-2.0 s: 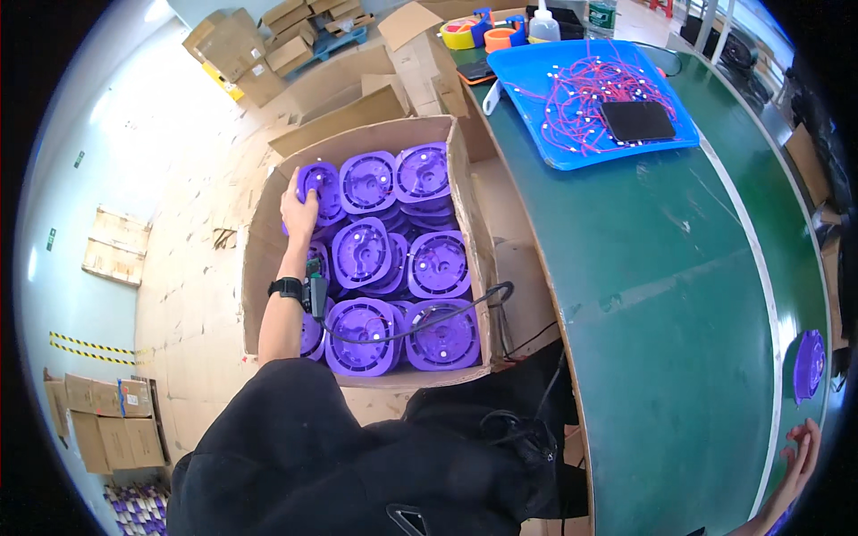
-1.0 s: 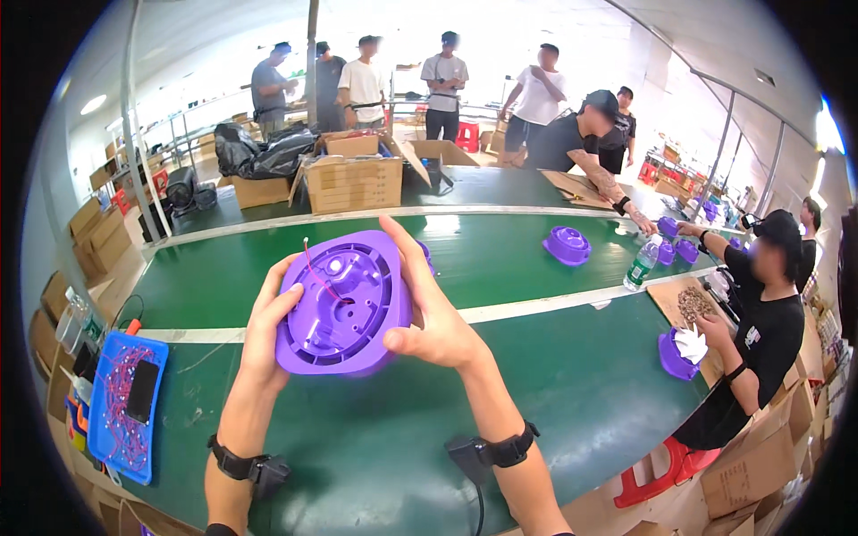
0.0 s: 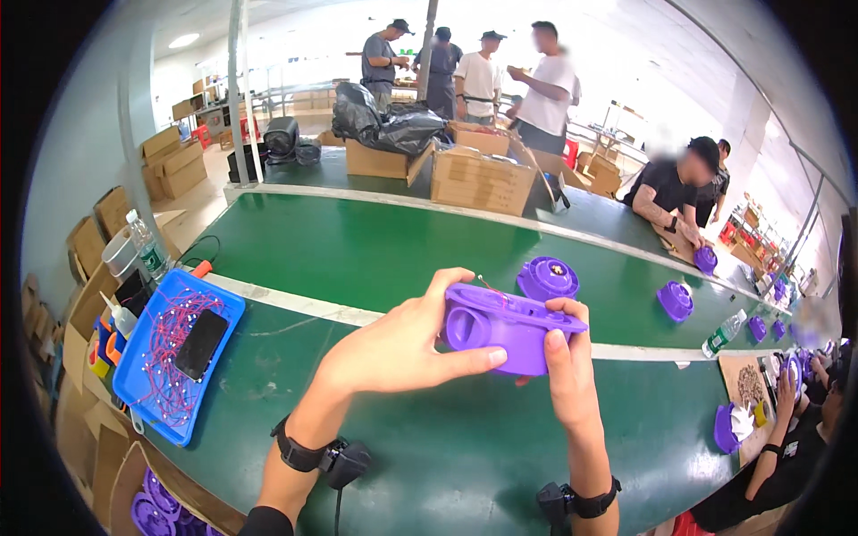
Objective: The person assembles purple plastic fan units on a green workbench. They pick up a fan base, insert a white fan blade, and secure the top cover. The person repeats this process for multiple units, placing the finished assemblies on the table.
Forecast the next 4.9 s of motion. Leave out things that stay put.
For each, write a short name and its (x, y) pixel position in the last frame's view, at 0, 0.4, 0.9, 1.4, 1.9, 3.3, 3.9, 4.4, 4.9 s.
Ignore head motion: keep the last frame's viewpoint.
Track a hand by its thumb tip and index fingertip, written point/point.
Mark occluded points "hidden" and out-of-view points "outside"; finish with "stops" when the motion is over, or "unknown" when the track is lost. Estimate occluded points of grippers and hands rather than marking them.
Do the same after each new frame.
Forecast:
purple plastic fan base: (509, 330) (496, 320) (508, 296) (500, 306) (488, 297) (402, 244) (456, 244) stops
left hand: (500, 359)/(464, 277) (482, 368)/(463, 276) (490, 371)/(478, 237) (486, 357)/(471, 250) (447, 279)/(449, 242) (421, 291)/(435, 267) outside unknown
right hand: (546, 329)/(549, 305) (518, 345)/(547, 299) (499, 375)/(562, 290) (509, 358)/(549, 293) (520, 357)/(525, 300) (477, 389)/(462, 375) (521, 340)/(514, 329) unknown

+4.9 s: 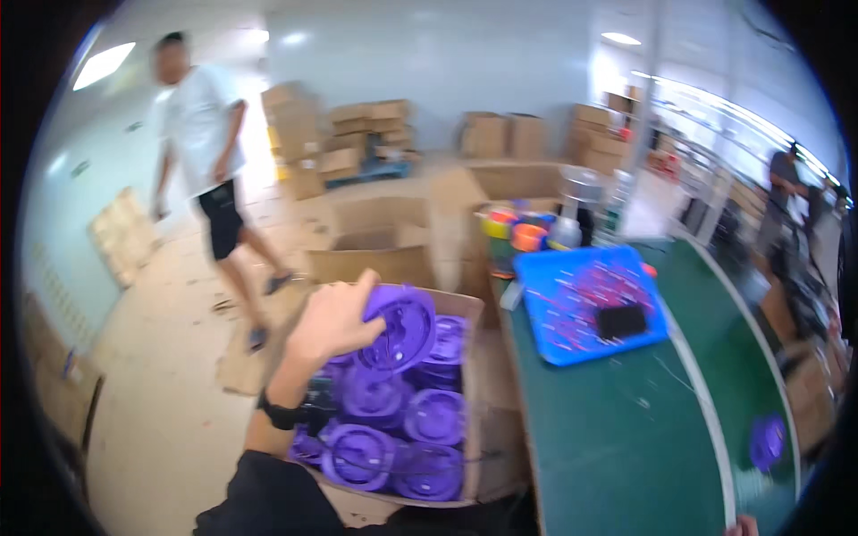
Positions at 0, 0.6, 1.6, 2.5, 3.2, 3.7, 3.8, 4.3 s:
purple plastic fan base: (394, 328) (751, 480) (764, 502) (764, 452) (754, 447) (747, 441) (746, 441) (755, 418)
left hand: (385, 322)/(376, 289) (764, 447)/(762, 449) unknown

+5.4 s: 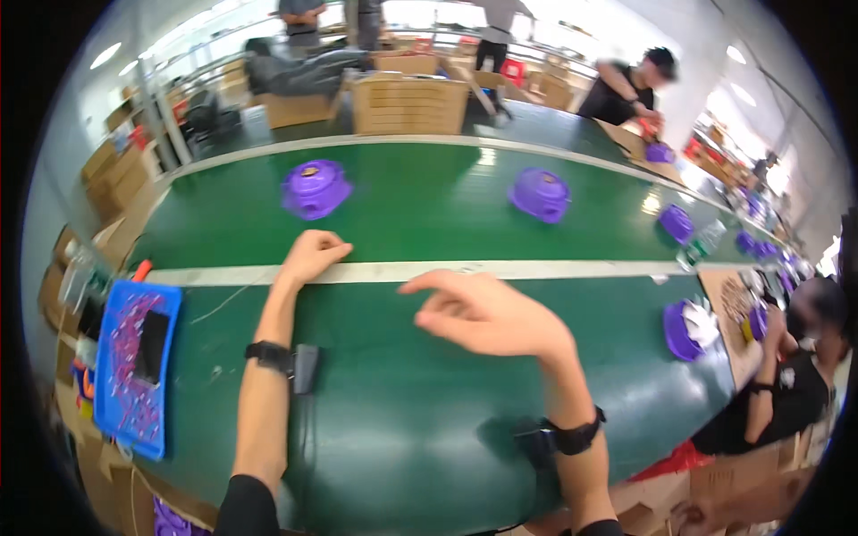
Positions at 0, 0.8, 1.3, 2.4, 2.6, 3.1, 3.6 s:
left hand: (349, 247)/(343, 254) (356, 240)/(344, 265) (345, 235)/(342, 258) (336, 319)/(329, 345) (336, 317)/(330, 343) (334, 318)/(328, 343) (359, 322)/(346, 350)
right hand: (427, 320)/(411, 294) (410, 332)/(398, 304) (421, 328)/(403, 298) (427, 321)/(412, 296) (428, 322)/(413, 297) (426, 320)/(413, 294) (433, 318)/(417, 287)

